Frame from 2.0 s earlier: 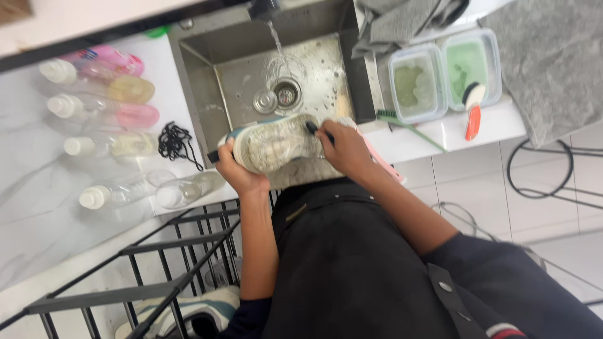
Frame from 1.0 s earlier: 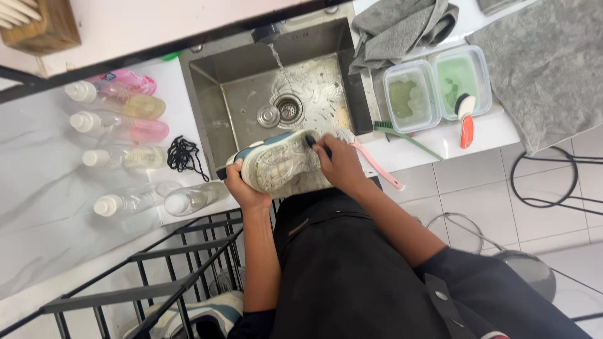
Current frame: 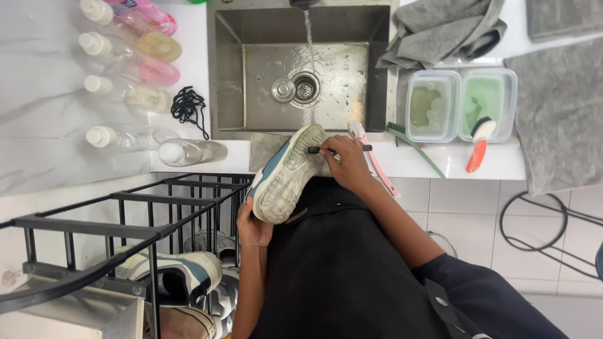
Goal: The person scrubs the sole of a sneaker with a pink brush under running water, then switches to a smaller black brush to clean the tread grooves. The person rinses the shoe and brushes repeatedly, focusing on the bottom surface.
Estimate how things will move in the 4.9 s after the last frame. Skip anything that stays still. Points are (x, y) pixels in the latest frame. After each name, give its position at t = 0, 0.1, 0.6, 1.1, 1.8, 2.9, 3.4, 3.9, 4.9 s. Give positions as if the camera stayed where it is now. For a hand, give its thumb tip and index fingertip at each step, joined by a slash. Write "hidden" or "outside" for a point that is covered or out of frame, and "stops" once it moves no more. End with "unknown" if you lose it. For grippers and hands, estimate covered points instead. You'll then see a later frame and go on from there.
white and teal sneaker: (287, 174) (287, 174) (285, 178) (289, 182) (289, 182) (351, 161) (340, 169) (303, 169) (304, 173)
small black brush: (335, 150) (323, 152) (293, 166) (311, 179) (310, 173) (444, 124) (415, 144) (322, 149) (330, 153)
left hand: (248, 195)/(258, 189) (247, 197)/(260, 189) (253, 197)/(262, 195) (254, 203)/(262, 200) (254, 204)/(265, 197) (302, 162)/(317, 157) (297, 167)/(311, 160) (265, 177)/(278, 172) (271, 190)/(273, 199)
right hand: (319, 156)/(320, 157) (309, 162)/(312, 163) (294, 174)/(294, 176) (306, 181)/(314, 185) (310, 177)/(313, 180) (445, 144)/(446, 131) (413, 148)/(413, 138) (330, 157)/(325, 154) (335, 168)/(338, 169)

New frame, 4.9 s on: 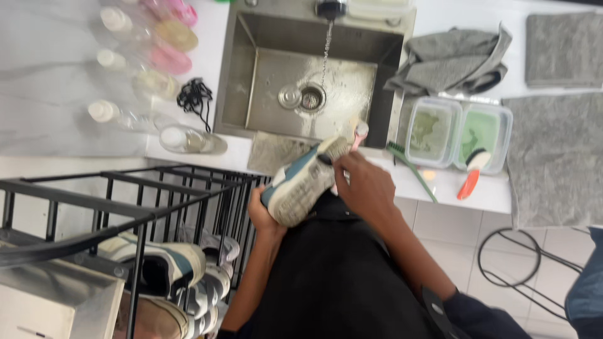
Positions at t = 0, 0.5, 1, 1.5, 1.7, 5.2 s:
white and teal sneaker: (303, 183) (303, 184) (301, 183) (299, 182) (299, 181) (302, 170)
small black brush: (334, 165) (335, 181) (364, 173) (359, 174) (366, 174) (362, 153)
long pink brush: (355, 144) (355, 144) (352, 164) (351, 164) (351, 159) (364, 128)
left hand: (269, 195)/(270, 205) (266, 190)/(268, 194) (259, 193)/(264, 192) (258, 195)/(268, 189) (258, 195)/(268, 189) (264, 182)/(267, 178)
right hand: (337, 179)/(340, 181) (336, 185)/(337, 191) (344, 177)/(354, 185) (340, 189)/(353, 182) (349, 185)/(359, 178) (361, 164)/(357, 151)

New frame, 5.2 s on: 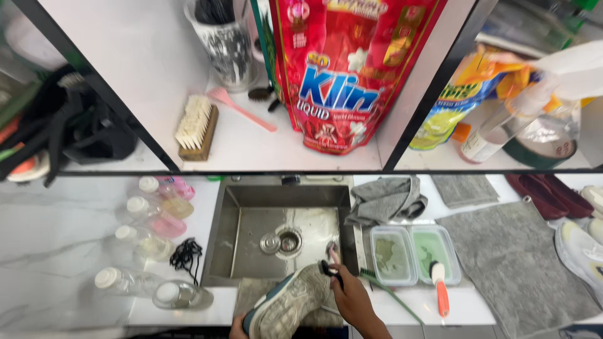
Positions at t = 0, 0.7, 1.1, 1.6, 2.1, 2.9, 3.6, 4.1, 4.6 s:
white and teal sneaker: (287, 303) (293, 302) (302, 302) (303, 301) (303, 303) (298, 304) (291, 311) (293, 311) (295, 314)
small black brush: (334, 274) (351, 278) (393, 261) (398, 255) (398, 257) (357, 272) (331, 286) (328, 284) (334, 286)
left hand: (251, 323)/(254, 318) (250, 311)/(262, 302) (261, 309)/(272, 303) (262, 308)/(274, 303) (263, 310)/(277, 301) (261, 310)/(268, 310) (257, 319)/(260, 325) stops
right hand: (334, 284)/(330, 273) (350, 287)/(348, 280) (399, 275)/(398, 270) (403, 268)/(403, 266) (402, 271)/(403, 266) (353, 274)/(352, 271) (329, 291)/(329, 294) (325, 285)/(324, 286) (331, 290)/(332, 292)

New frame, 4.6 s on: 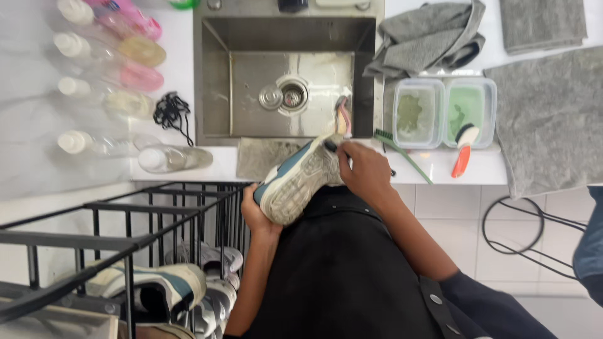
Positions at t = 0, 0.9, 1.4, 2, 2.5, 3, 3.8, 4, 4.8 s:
white and teal sneaker: (299, 181) (301, 180) (303, 177) (302, 175) (301, 173) (304, 173) (305, 172) (309, 167) (311, 164)
small black brush: (345, 154) (353, 170) (345, 165) (349, 177) (345, 179) (341, 177) (347, 181) stops
left hand: (260, 184)/(260, 189) (261, 188)/(263, 196) (264, 183)/(263, 189) (262, 182)/(261, 188) (261, 178)/(260, 180) (263, 182)/(263, 188) (264, 177)/(267, 183) (265, 167)/(272, 175) (269, 163)/(276, 171)
right hand: (341, 160)/(342, 161) (349, 171)/(347, 172) (340, 164)/(338, 167) (339, 181)/(336, 182) (331, 188)/(331, 192) (327, 186)/(329, 192) (332, 189)/(333, 195) (323, 199)/(324, 205) (321, 200)/(325, 207)

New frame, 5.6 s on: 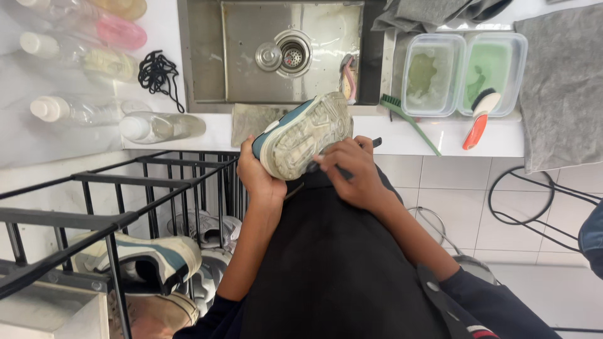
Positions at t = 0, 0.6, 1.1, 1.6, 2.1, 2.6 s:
white and teal sneaker: (303, 136) (301, 135) (295, 144) (290, 151) stops
small black brush: (341, 157) (326, 160) (367, 127) (341, 117) (358, 119) (352, 108)
left hand: (254, 138)/(259, 147) (252, 137)/(255, 142) (247, 150)/(257, 149) (246, 158)/(262, 154) (246, 167)/(261, 162) (249, 166)/(262, 158)
right hand: (324, 165)/(324, 167) (321, 166)/(323, 170) (358, 128)/(359, 129) (338, 124)/(340, 127) (353, 122)/(353, 121) (352, 112)/(352, 116)

